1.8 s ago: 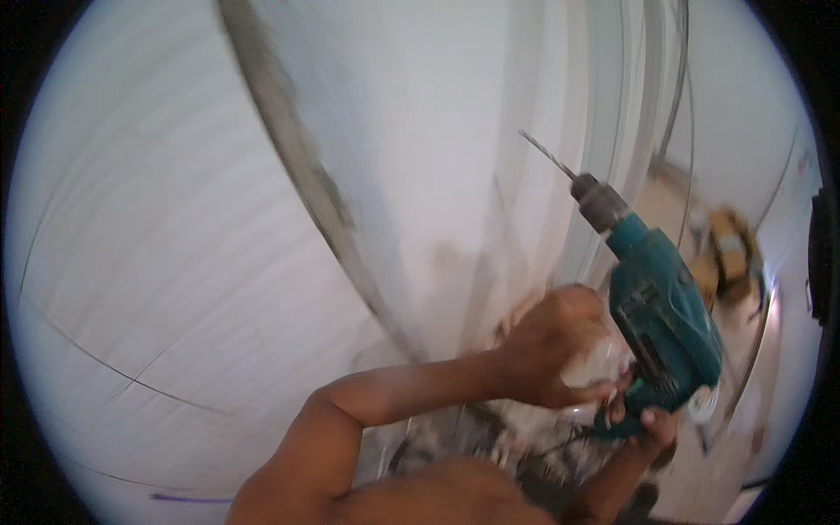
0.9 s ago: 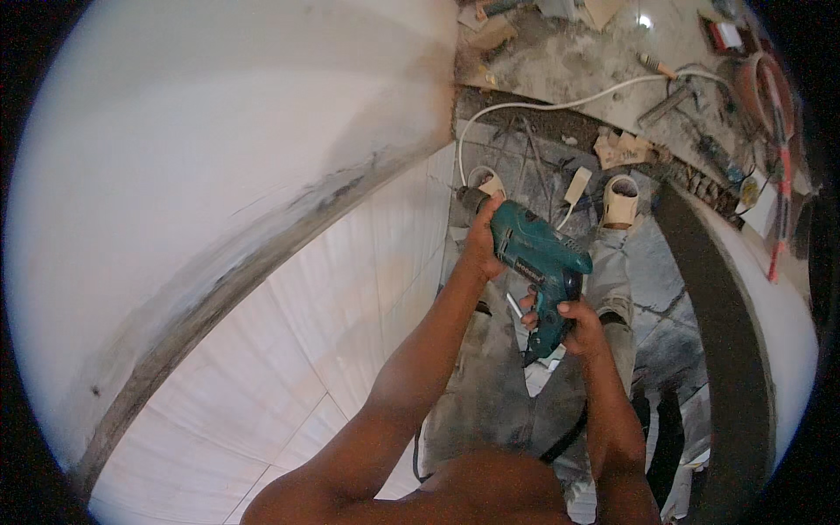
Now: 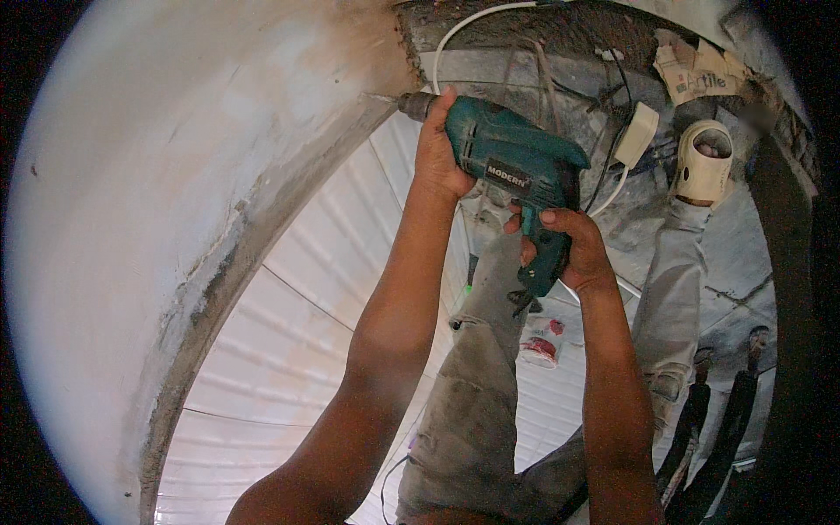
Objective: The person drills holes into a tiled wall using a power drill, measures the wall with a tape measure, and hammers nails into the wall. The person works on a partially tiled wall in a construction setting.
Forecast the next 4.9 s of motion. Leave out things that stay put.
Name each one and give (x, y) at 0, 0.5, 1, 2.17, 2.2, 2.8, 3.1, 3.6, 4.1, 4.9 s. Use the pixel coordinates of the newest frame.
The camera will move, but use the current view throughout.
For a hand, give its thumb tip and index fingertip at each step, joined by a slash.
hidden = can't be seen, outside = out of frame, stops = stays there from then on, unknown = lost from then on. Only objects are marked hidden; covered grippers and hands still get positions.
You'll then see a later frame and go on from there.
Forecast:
teal power drill: (514, 154) (527, 155) (521, 156) (573, 145) (580, 140) (610, 128) (605, 130) (577, 137) (548, 155) (536, 156)
left hand: (447, 87)/(479, 100) (465, 89)/(495, 104) (447, 92)/(489, 103) (459, 141)/(444, 134) (462, 152)/(426, 140) (410, 136)/(359, 92) (419, 130)/(362, 93) (534, 268)/(509, 241) (544, 307)/(496, 268) (538, 303)/(497, 265)
right hand: (547, 215)/(517, 205) (557, 211)/(534, 201) (557, 214)/(530, 205) (601, 213)/(551, 197) (609, 212)/(559, 195) (636, 203)/(593, 175) (631, 203)/(587, 178) (611, 210)/(569, 194) (587, 220)/(545, 209) (579, 223)/(538, 212)

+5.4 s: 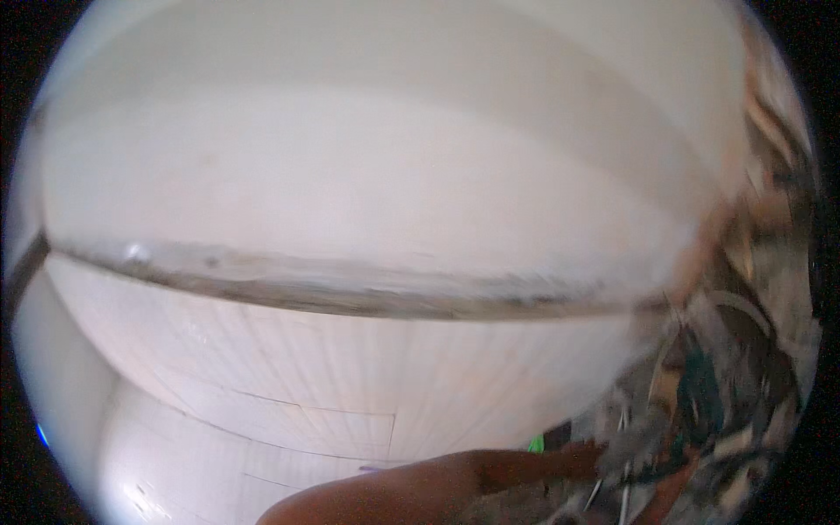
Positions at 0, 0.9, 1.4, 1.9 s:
teal power drill: (698, 391) (727, 368) (737, 344) (757, 339)
left hand: (590, 475)/(604, 444) (449, 383)/(445, 372) (412, 368)/(404, 365) (387, 330)/(372, 328)
right hand: (689, 442)/(684, 430) (722, 403)/(714, 392) (746, 400)/(733, 387) (763, 391)/(749, 381)

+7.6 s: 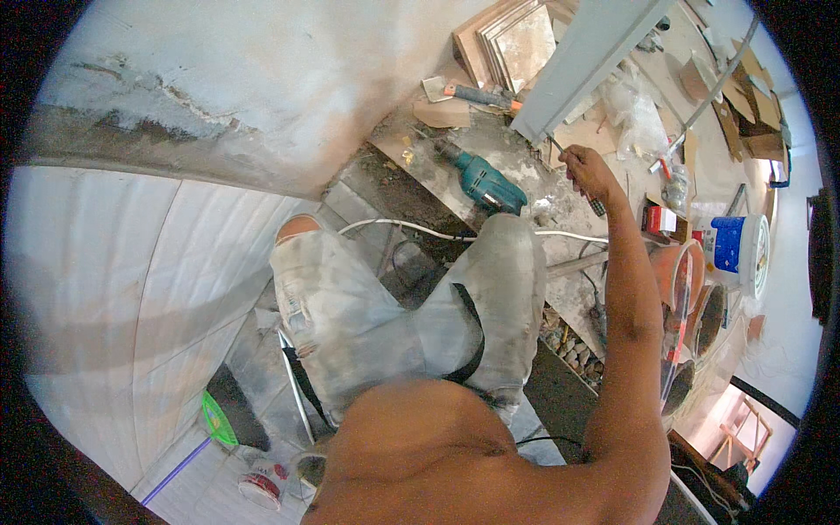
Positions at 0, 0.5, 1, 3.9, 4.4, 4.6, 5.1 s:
orange-handled screwdriver: (583, 185) (587, 154) (414, 278) (569, 224) stops
yellow and black tape measure: hidden hidden hidden hidden (679, 218) (516, 217) (421, 254)
right hand: (565, 153)/(563, 163) (572, 128)/(569, 134) (456, 220)/(458, 222) (649, 271)/(651, 270) (680, 219)/(687, 216) (520, 232)/(518, 197) (400, 269)/(416, 241)

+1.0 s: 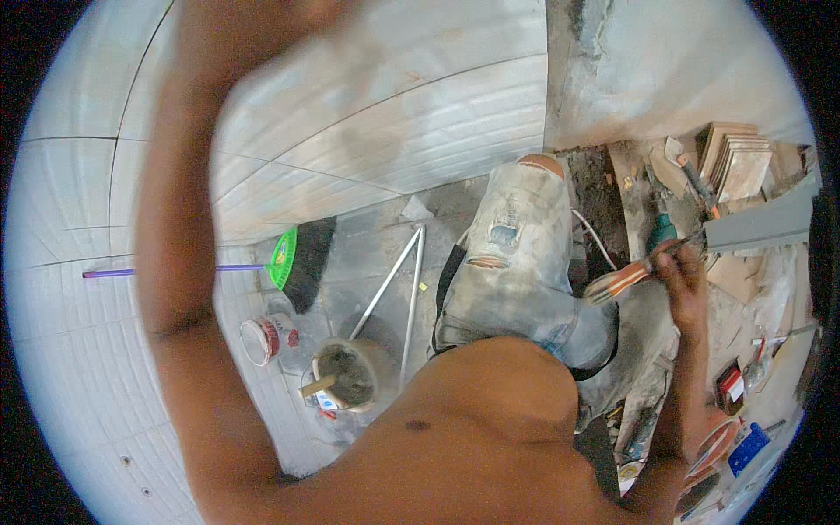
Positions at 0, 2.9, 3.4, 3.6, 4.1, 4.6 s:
orange-handled screwdriver: (633, 272) (685, 327) stops
yellow and black tape measure: hidden hidden (747, 389) (680, 288) (605, 260) (651, 321)
right hand: (662, 256)/(657, 259) (689, 419)/(689, 420) (747, 389)/(751, 392) (674, 301)/(690, 275) (597, 258)/(606, 248) (638, 316)/(638, 313)

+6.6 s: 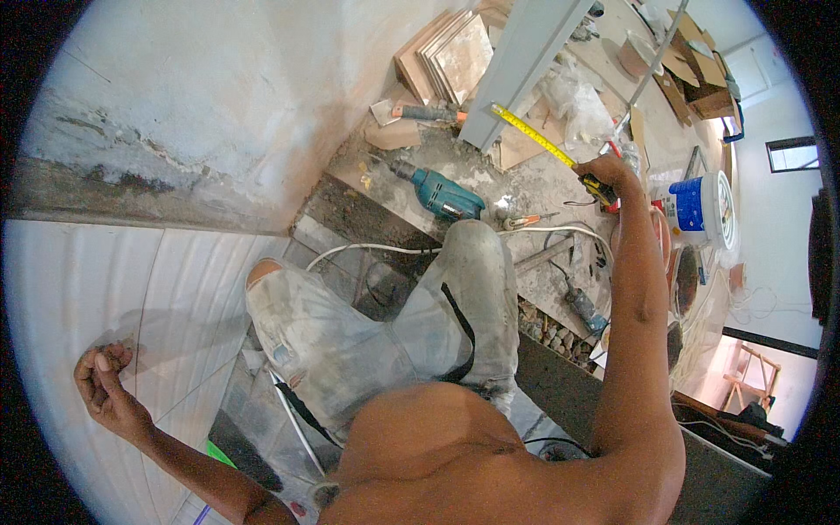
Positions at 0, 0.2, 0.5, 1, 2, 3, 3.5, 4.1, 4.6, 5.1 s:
yellow and black tape measure: (600, 188) (598, 187) (600, 188) (600, 186) (601, 187) (601, 190) (510, 221) (294, 339) (246, 329) (252, 320)
left hand: (98, 358)/(95, 348) (97, 360)/(95, 349) (97, 363)/(95, 351) (98, 363)/(95, 353) (97, 363)/(94, 353) (95, 365)/(92, 355) (142, 319)/(147, 317) (277, 285)/(287, 292) (238, 291)/(239, 298) (242, 279)/(240, 293)
right hand: (574, 169)/(588, 183) (575, 168)/(589, 183) (578, 169)/(590, 182) (578, 169)/(590, 181) (577, 170)/(589, 181) (577, 172)/(593, 186) (490, 191)/(489, 201) (283, 298)/(292, 309) (440, 237)/(448, 234) (440, 241)/(447, 239)

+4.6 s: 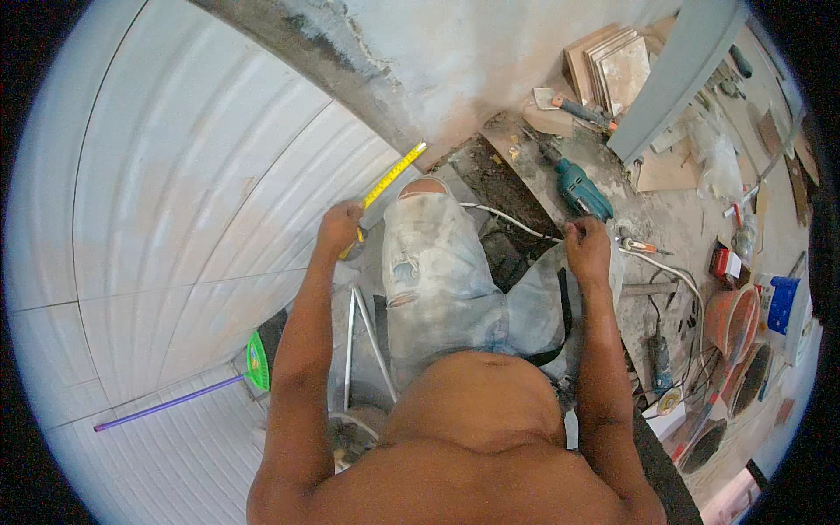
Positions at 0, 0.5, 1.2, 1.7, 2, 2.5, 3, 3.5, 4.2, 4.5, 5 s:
yellow and black tape measure: (352, 240) (361, 235) (356, 234) (358, 234) (357, 234) (357, 235) (356, 233) (354, 233) (341, 262) hidden hidden
left hand: (360, 203)/(357, 212) (368, 195)/(359, 208) (365, 195)/(356, 213) (366, 195)/(359, 214) (367, 195)/(357, 213) (367, 194)/(357, 213) (367, 193)/(356, 210) (366, 195)/(353, 212) (350, 221)/(351, 229) (364, 255)/(366, 262) (361, 211)/(363, 215)
right hand: (568, 223)/(574, 225) (565, 228)/(572, 229) (562, 226)/(568, 229) (562, 225)/(569, 230) (562, 225)/(569, 229) (561, 225)/(568, 228) (562, 225)/(569, 227) (559, 224)/(566, 225) (574, 206)/(581, 210) (571, 206)/(591, 215) (568, 217)/(570, 226)

